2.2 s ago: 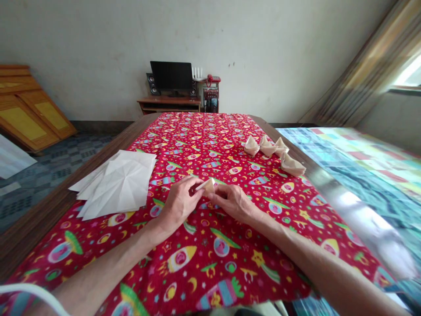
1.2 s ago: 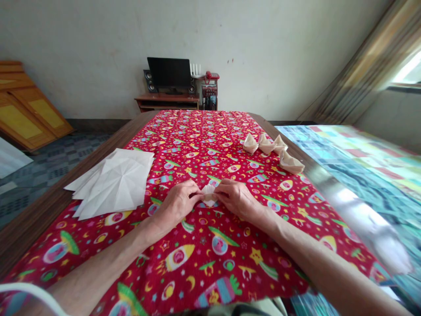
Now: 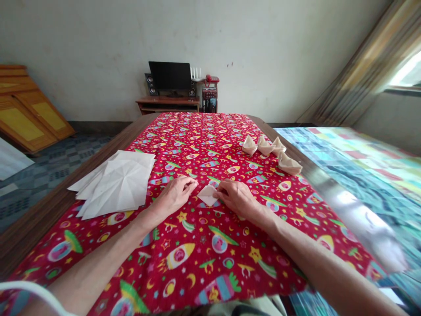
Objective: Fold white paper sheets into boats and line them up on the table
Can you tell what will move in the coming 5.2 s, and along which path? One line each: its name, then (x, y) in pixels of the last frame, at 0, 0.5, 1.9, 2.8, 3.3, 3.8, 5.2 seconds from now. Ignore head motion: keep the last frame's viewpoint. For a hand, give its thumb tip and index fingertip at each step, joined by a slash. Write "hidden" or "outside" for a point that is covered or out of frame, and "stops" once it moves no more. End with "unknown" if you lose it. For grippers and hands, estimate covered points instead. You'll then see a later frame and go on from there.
white folded paper boat: (209, 196) (211, 196) (210, 181) (217, 186) (211, 187) (210, 186) (207, 192)
left hand: (198, 186)/(197, 190) (207, 187)/(206, 189) (191, 177)/(190, 180) (194, 197)/(215, 186) (189, 202)/(208, 189) (186, 194)/(200, 191) (201, 190)/(200, 168)
right hand: (216, 194)/(220, 195) (215, 192)/(217, 188) (228, 176)/(228, 182) (226, 183)/(220, 178) (224, 199)/(213, 188) (228, 192)/(225, 193) (214, 187)/(214, 189)

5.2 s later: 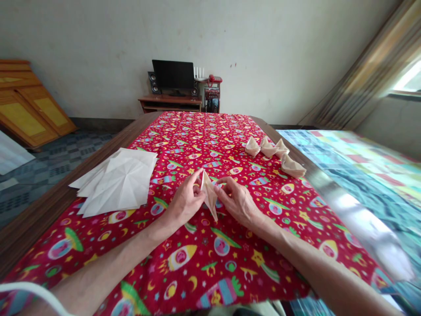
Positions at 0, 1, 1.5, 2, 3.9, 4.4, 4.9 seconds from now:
white folded paper boat: (209, 193) (217, 197) (214, 193) (219, 194) (290, 159) stops
left hand: (203, 190)/(203, 168) (216, 191)/(216, 188) (211, 188)/(211, 178) (212, 191)/(212, 175) unknown
right hand: (216, 188)/(217, 190) (220, 194)/(224, 202) (221, 190)/(217, 187) (224, 190)/(218, 192) (298, 153)/(298, 160) (298, 150)/(301, 156) (296, 150)/(298, 153)

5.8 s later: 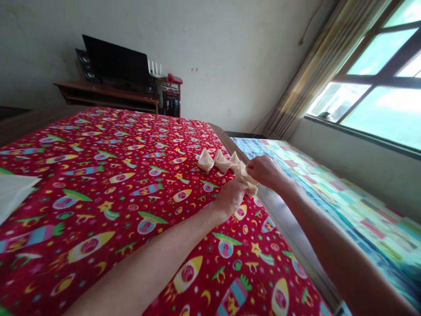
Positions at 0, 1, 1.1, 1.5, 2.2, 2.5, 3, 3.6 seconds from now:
right hand: (251, 168)/(250, 172) (248, 174)/(246, 176) (248, 175)/(245, 177) (247, 176)/(245, 179) (249, 176)/(246, 180) (247, 178)/(244, 182) (248, 179)/(243, 184) (245, 181)/(243, 187)

